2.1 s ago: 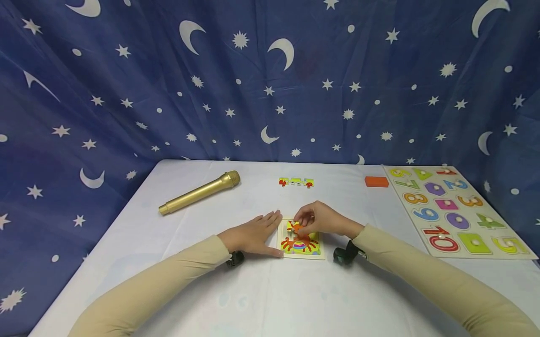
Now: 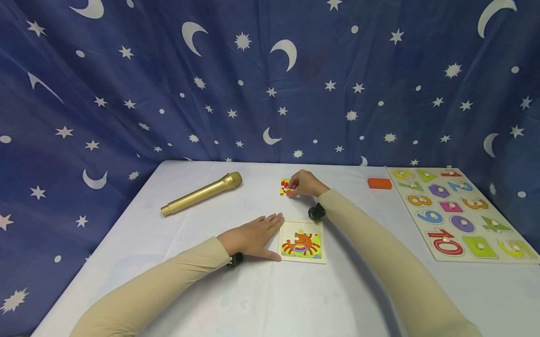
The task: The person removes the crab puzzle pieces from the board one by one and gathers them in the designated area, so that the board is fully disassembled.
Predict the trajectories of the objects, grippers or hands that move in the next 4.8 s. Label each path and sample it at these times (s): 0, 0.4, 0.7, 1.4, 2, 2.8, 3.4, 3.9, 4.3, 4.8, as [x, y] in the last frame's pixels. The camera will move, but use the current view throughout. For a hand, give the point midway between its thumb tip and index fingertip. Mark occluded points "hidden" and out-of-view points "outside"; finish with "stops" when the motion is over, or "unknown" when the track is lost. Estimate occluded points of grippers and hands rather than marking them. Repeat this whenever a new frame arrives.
right hand: [288, 193] [288, 193] [290, 193] [307, 221] [305, 239] stops

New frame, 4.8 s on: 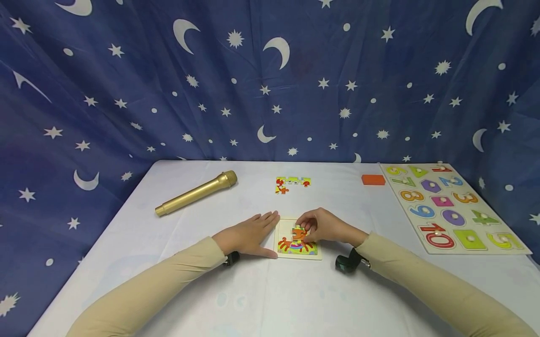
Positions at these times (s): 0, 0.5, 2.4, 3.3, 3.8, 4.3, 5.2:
orange crab body puzzle piece: [300, 233] [300, 216] [293, 190] stops
right hand: [299, 234] [301, 216] [296, 190] [305, 229] [307, 238] stops

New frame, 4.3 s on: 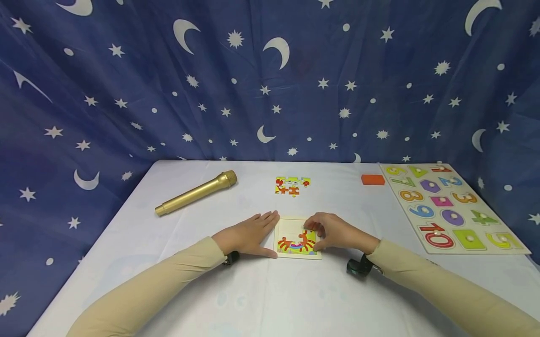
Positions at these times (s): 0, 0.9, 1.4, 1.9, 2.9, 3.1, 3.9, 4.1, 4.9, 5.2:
orange and yellow-green crab side puzzle piece: [310, 236] [309, 236] [310, 236] [309, 235] [308, 234] [308, 232] [308, 191] stops
right hand: [308, 239] [307, 238] [309, 238] [307, 239] [308, 237] [307, 234] [308, 194] stops

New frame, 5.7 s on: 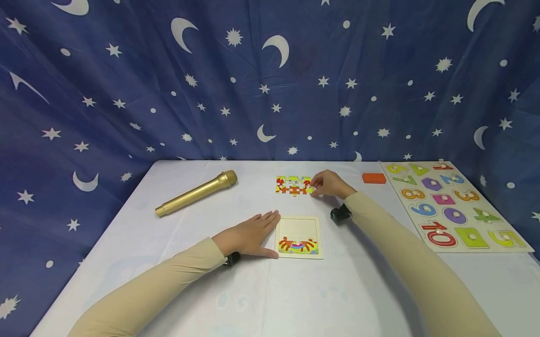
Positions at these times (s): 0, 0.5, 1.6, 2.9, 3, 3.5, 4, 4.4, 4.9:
red crab legs corner puzzle piece: [285, 245] [285, 245] [285, 245] [285, 245] [285, 245] [285, 244] [286, 241] [289, 212] [282, 198]
right hand: [310, 192] [310, 209] [290, 246] [287, 246] [287, 246] [286, 245] [287, 241] [290, 215] [283, 200]

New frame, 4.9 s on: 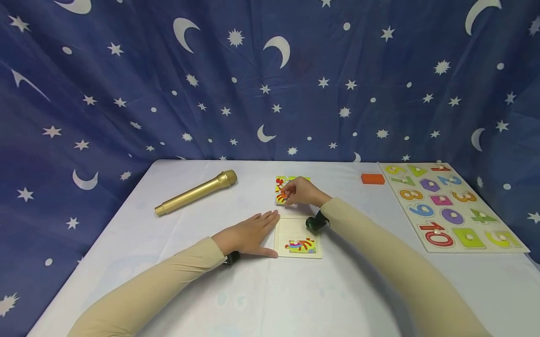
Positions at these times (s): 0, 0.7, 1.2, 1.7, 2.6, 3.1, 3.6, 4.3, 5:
right hand: [283, 200] [283, 201] [283, 202] [288, 199] [300, 244] stops

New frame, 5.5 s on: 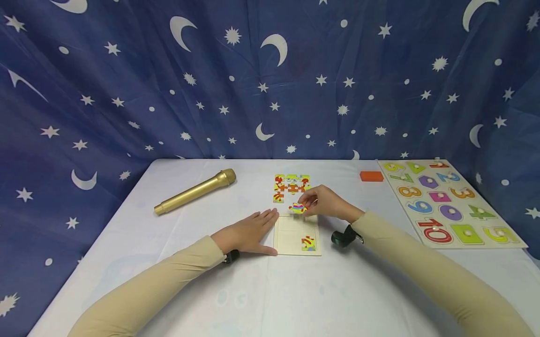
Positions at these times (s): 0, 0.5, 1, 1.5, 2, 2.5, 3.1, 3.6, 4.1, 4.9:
rainbow striped crab belly puzzle piece: [298, 209] [293, 198] stops
right hand: [300, 211] [295, 200] [296, 200] [297, 201] [297, 201] [297, 201] [299, 201] [305, 227] [310, 244] [306, 248]

